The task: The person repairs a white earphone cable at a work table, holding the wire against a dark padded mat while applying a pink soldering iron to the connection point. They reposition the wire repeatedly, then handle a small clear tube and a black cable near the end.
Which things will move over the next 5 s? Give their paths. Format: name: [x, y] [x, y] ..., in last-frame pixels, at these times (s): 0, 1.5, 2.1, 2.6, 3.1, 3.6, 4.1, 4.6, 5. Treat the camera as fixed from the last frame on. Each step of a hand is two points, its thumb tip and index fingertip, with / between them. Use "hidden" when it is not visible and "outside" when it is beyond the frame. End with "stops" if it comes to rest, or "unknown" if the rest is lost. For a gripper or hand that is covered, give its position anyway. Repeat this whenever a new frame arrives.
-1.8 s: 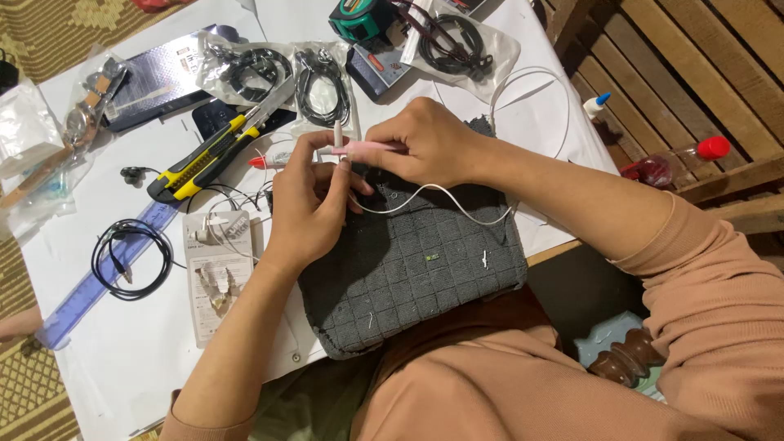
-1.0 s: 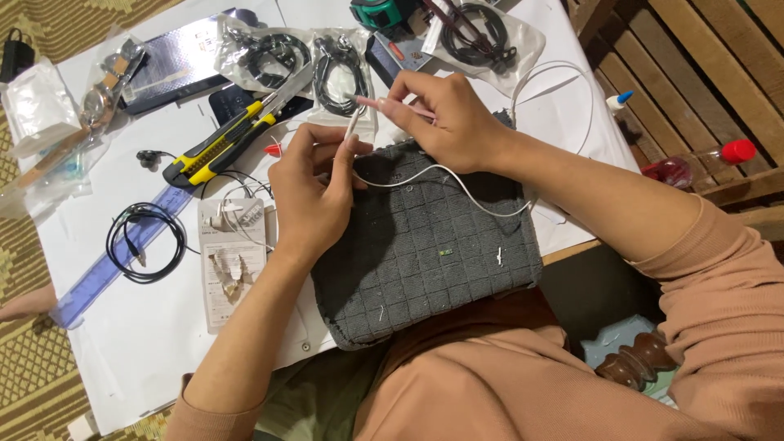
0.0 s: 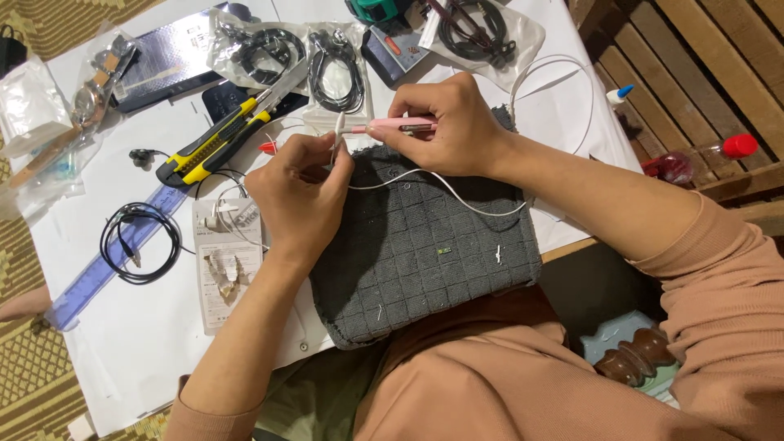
white earphone cable: [467, 206] [454, 200] stops
left hand: [340, 147]/[333, 147] [336, 144]/[328, 137] [338, 139]/[337, 127] [337, 140]/[338, 122] [333, 133]/[341, 115] [339, 137]/[342, 121] [343, 143]/[336, 117] [357, 157]/[333, 103] [361, 156]/[330, 101]
right hand: [374, 130]/[394, 133] [370, 133]/[387, 134] [371, 137]/[378, 138] [373, 136]/[376, 138] [368, 134]/[376, 137] [365, 136]/[377, 139] [371, 133]/[377, 142] [369, 130]/[377, 132] [373, 129]/[381, 133]

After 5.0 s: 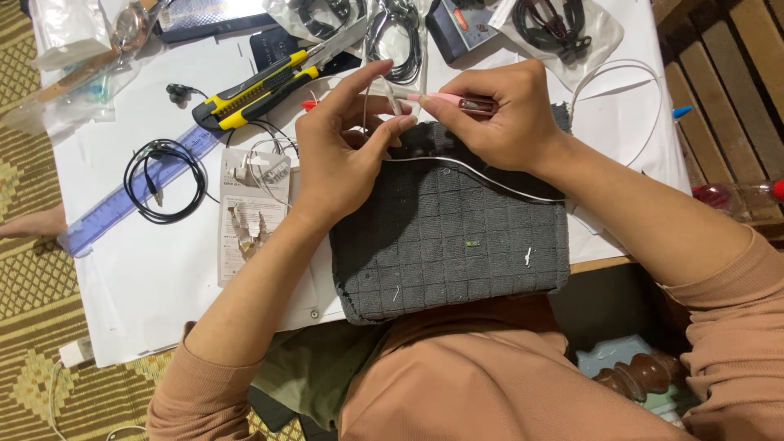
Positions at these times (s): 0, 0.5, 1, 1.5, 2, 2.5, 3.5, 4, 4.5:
pink pen-shaped tool: [448, 100] [443, 110] [449, 93] [463, 106] [465, 93] [475, 76] [446, 114] [455, 97] [475, 81]
white earphone cable: [500, 186] [501, 183] [502, 186] [502, 191] [506, 186] [500, 190] [489, 182] stops
left hand: [409, 127]/[391, 61] [412, 130]/[396, 66] [414, 128]/[398, 67] [420, 133]/[404, 62] [416, 124]/[402, 69] [416, 132]/[387, 44] [407, 132]/[410, 129] [413, 126]/[411, 131] [417, 133]/[417, 133]
right hand: [429, 102]/[435, 108] [424, 109]/[428, 111] [425, 93]/[433, 100] [438, 112]/[445, 107] [439, 93]/[447, 95] [436, 109]/[440, 104] [430, 119]/[454, 133] [432, 98]/[454, 115] [452, 78]/[475, 110]

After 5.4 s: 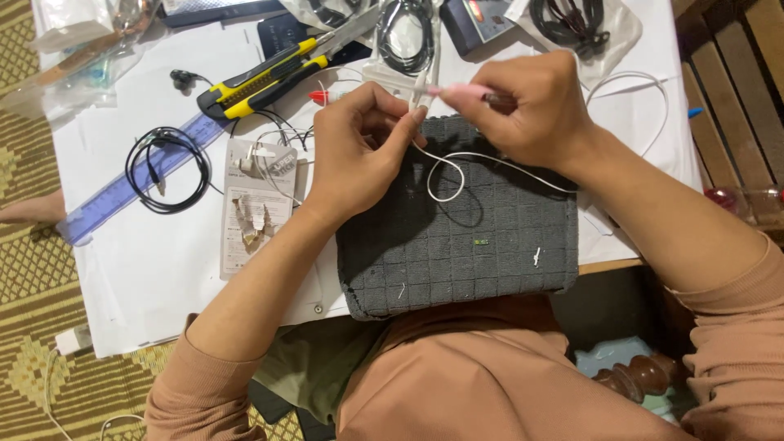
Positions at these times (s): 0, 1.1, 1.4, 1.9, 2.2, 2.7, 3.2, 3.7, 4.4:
white earphone cable: [502, 162] [509, 160] [513, 156] [512, 152] [514, 148] [512, 153] [516, 154] stops
left hand: [422, 117]/[412, 123] [430, 103]/[415, 100] [430, 102]/[415, 100] [425, 96]/[412, 92] [431, 91]/[417, 87] [419, 99]/[407, 102] [418, 100]/[411, 101] [418, 100]/[411, 98] [406, 106]/[398, 103]
right hand: [444, 94]/[474, 116] [450, 87]/[481, 106] [452, 85]/[482, 104] [449, 82]/[481, 97] [451, 82]/[484, 99] [443, 81]/[467, 99] [445, 79]/[472, 98] [443, 88]/[467, 103] [440, 89]/[461, 97]

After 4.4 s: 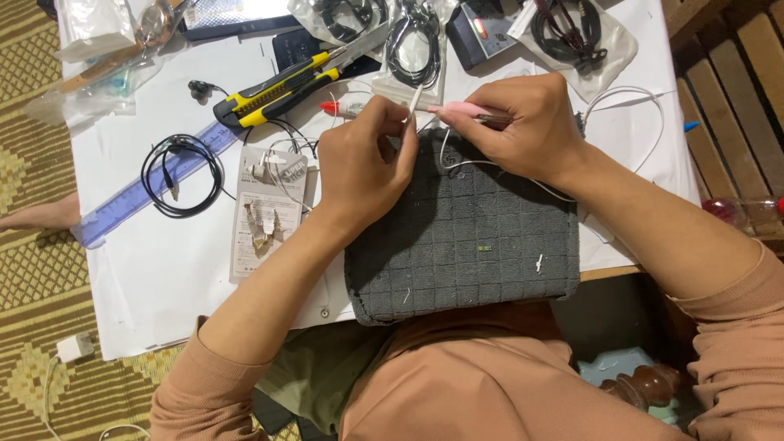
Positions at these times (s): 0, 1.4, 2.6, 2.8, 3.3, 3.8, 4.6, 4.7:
pink pen-shaped tool: [468, 111] [493, 81] [472, 107] [465, 113] [465, 112] [463, 126] [456, 140] [458, 136]
white earphone cable: [517, 173] [513, 158] [495, 164] [489, 164] [492, 166] [482, 166] [470, 170] [473, 168]
left hand: [409, 125]/[402, 121] [422, 131]/[427, 124] [409, 114]/[406, 129] [411, 117]/[406, 128] [410, 115]/[408, 121] [413, 112]/[407, 128] [409, 109]/[395, 129] [415, 114]/[395, 132]
right hand: [442, 109]/[461, 117] [464, 74]/[480, 93] [447, 105]/[473, 130] [446, 114]/[465, 124] [446, 110]/[466, 124] [446, 128]/[461, 132] [441, 145]/[461, 155] [441, 139]/[466, 147]

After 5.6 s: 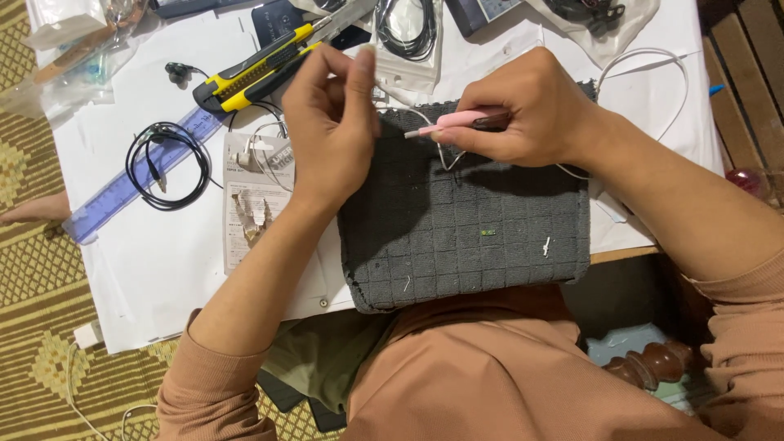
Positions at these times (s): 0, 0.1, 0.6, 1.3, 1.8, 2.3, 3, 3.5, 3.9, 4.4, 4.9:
pink pen-shaped tool: [458, 120] [466, 114] [506, 78] [523, 65] [539, 55] [474, 90] [490, 82] [466, 103] [447, 115] [446, 115] [452, 116]
white earphone cable: [463, 154] [476, 147] [480, 143] [501, 80] [493, 83] [460, 80] [481, 73] [459, 79] [457, 70] [457, 70] [465, 68]
left hand: [373, 61]/[365, 89] [359, 58]/[358, 89] [359, 76]/[351, 123] [411, 100]/[398, 48] [413, 96]/[410, 105] [431, 137]/[439, 83] [410, 98]/[423, 82] [421, 118]/[424, 75] [436, 133]/[438, 95] [443, 153]/[447, 93] [446, 177]/[457, 91]
right hand: [441, 138]/[460, 133] [447, 123]/[480, 134] [498, 144]/[483, 98] outside/[583, 8] [535, 61]/[508, 77] [446, 86]/[486, 94] [486, 77]/[504, 93] [447, 106]/[472, 93] [443, 114]/[454, 117] [440, 114]/[445, 116] [438, 120]/[455, 115]

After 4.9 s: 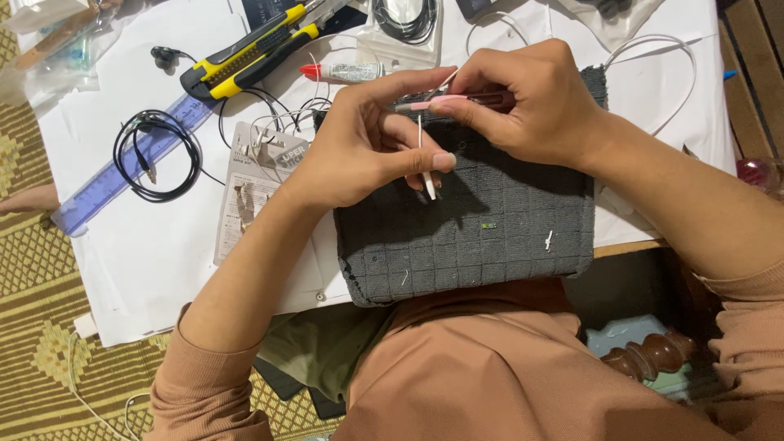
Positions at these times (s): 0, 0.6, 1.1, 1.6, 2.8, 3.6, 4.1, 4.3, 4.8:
pink pen-shaped tool: [453, 102] [466, 79] [460, 89] [468, 79] [464, 89] [470, 82] [463, 96] stops
left hand: [446, 168]/[458, 75] [436, 127]/[444, 87] [427, 106]/[437, 78] [428, 125]/[442, 78] [433, 119]/[440, 88] [430, 118]/[449, 84] [432, 126]/[442, 97] [433, 132]/[444, 84] [432, 121]/[446, 87]
right hand: [438, 106]/[456, 101] [446, 80]/[466, 71] [441, 99]/[469, 87] [446, 87]/[473, 74] [442, 100]/[469, 85] [447, 91]/[476, 78] [446, 103]/[470, 93] [446, 96]/[473, 84] [445, 105]/[471, 90]

